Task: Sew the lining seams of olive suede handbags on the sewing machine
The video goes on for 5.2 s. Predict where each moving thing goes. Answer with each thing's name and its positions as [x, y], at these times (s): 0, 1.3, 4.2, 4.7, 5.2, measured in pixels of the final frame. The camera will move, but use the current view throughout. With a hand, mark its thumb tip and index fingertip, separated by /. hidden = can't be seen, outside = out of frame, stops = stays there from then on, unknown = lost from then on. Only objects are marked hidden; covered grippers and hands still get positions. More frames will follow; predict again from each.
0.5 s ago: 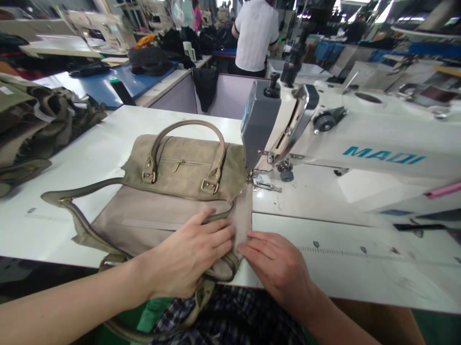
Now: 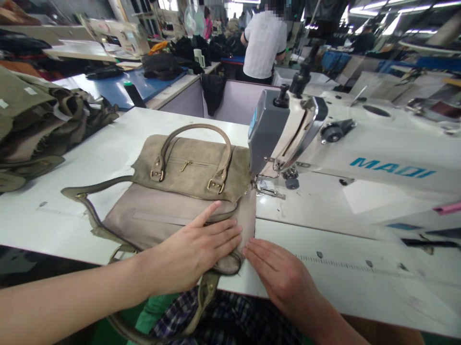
olive suede handbag: [184, 199] [202, 155] [121, 198] [118, 186] outside
left hand: [222, 262]/[249, 243] [235, 185]/[248, 181] [100, 335]/[112, 269] unknown
right hand: [262, 262]/[242, 253] [257, 224]/[248, 202] [199, 248]/[167, 238] [69, 221]/[55, 212] [146, 114]/[155, 138]

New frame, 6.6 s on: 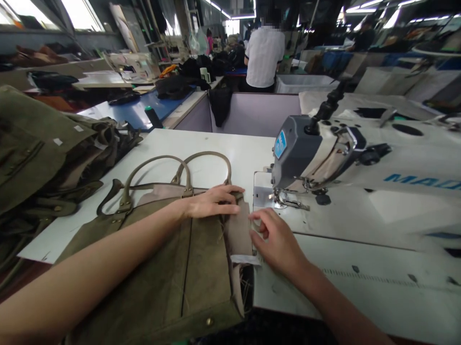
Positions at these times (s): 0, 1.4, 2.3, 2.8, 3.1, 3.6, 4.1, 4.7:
olive suede handbag: [162, 264] [154, 267] [162, 270] [194, 240] [190, 244] [194, 250] [193, 217] [191, 242]
left hand: [235, 208]/[234, 215] [242, 209]/[247, 189] [246, 201]/[241, 197] [264, 186]/[261, 182] [267, 192]/[264, 188] [266, 190]/[263, 189] [265, 183]/[268, 182] [268, 189]/[266, 187]
right hand: [254, 231]/[248, 220] [241, 302]/[225, 291] [254, 312]/[239, 312] [279, 268]/[263, 268] [288, 279]/[270, 277] [298, 278]/[278, 278] [285, 261]/[266, 255] [288, 281]/[279, 288]

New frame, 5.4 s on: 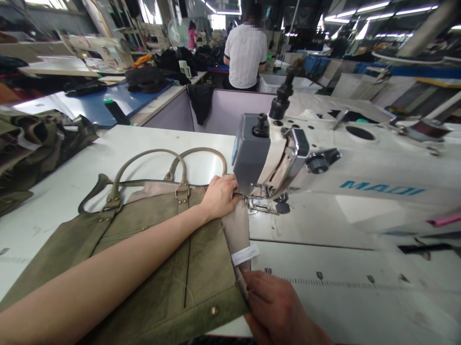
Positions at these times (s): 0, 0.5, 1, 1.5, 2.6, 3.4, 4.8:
olive suede handbag: [144, 264] [147, 263] [150, 263] [148, 253] [125, 282] [149, 290] [161, 281]
left hand: [236, 194]/[238, 193] [238, 194]/[239, 194] [237, 193]/[240, 193] [237, 191]/[242, 188] outside [200, 299]/[226, 291] [232, 288]/[247, 253]
right hand: [247, 307]/[241, 320] [245, 306]/[239, 317] [245, 309]/[236, 312] [245, 298]/[229, 293] outside outside outside/[227, 339]

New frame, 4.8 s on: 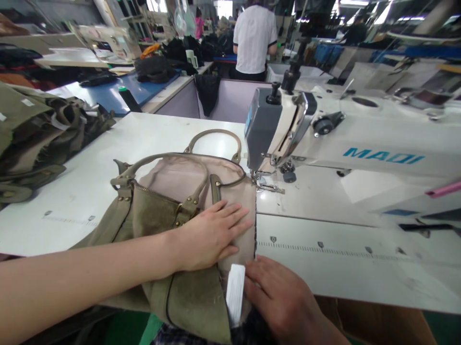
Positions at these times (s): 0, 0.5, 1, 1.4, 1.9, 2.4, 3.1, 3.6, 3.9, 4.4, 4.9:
olive suede handbag: [180, 235] [185, 212] [193, 183] [200, 168] [176, 201] [167, 214] [177, 205] [182, 204] [186, 207] [186, 217] [179, 196]
left hand: [240, 247]/[253, 222] [239, 229]/[251, 221] [243, 215]/[248, 214] [241, 189]/[248, 192] [228, 259]/[188, 253] [226, 206]/[244, 198] [222, 195]/[246, 186] [216, 288]/[209, 263] [212, 268]/[205, 228] [233, 292]/[246, 261] unknown
right hand: [253, 287]/[237, 280] [255, 260]/[241, 253] [256, 233]/[238, 226] [258, 209]/[240, 203] [260, 210]/[242, 202] [265, 220]/[245, 202] [264, 216]/[244, 199] [260, 237]/[238, 218] [257, 238]/[244, 239] [264, 247]/[248, 258] [225, 256]/[214, 257]

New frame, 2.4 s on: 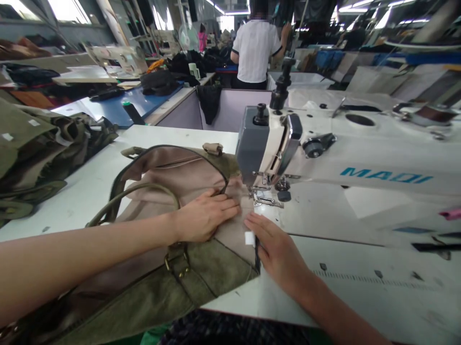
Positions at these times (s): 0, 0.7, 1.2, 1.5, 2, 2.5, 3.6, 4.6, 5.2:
olive suede handbag: [158, 235] [171, 222] [175, 223] [178, 227] [178, 237] [170, 215] [178, 212] [179, 214] [183, 200]
left hand: [222, 223]/[241, 213] [218, 210]/[244, 200] [207, 320]/[201, 289] [202, 299]/[196, 250] [227, 324]/[241, 287] unknown
right hand: [263, 239]/[241, 220] [262, 233]/[241, 215] [257, 260]/[232, 238] [252, 262]/[239, 262] [260, 272]/[243, 285] [218, 283]/[206, 283] [241, 262]/[226, 258] [240, 291]/[232, 293] [251, 257]/[240, 258]

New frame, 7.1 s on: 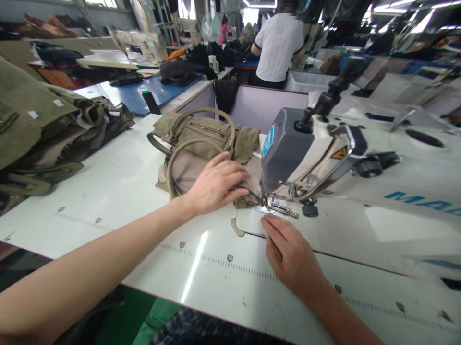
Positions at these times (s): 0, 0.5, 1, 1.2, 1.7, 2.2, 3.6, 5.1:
olive suede handbag: [207, 158] [173, 211] [168, 222] [168, 219] [154, 223] [152, 223] [166, 226] [208, 175]
left hand: [249, 197]/[250, 183] [175, 283]/[189, 261] [221, 305]/[223, 278] [225, 283]/[222, 285] [163, 266]/[167, 271] [153, 266]/[155, 263] [210, 291]/[235, 265] [244, 242]/[263, 226]
right hand: [271, 238]/[258, 220] [278, 237]/[260, 227] [280, 238]/[262, 230] [280, 239]/[262, 230] [218, 239]/[209, 240] [209, 231]/[208, 246] [225, 301]/[215, 304] [273, 237]/[258, 224]

